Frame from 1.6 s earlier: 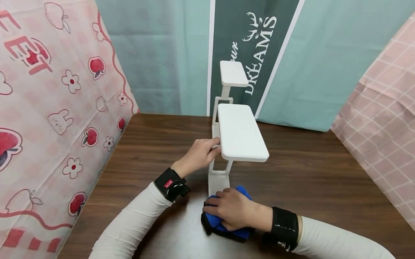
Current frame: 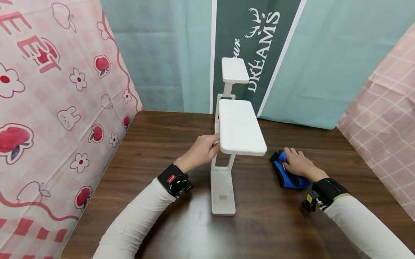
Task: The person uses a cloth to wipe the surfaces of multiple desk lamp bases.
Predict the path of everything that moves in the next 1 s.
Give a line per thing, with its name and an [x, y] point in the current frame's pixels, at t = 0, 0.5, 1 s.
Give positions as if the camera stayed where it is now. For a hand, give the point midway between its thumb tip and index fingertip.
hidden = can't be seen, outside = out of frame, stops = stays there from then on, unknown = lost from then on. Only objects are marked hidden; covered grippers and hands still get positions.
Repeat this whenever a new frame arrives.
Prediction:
white folding desk lamp: [230, 149] [208, 118] hidden
left hand: [230, 141] [212, 116] unknown

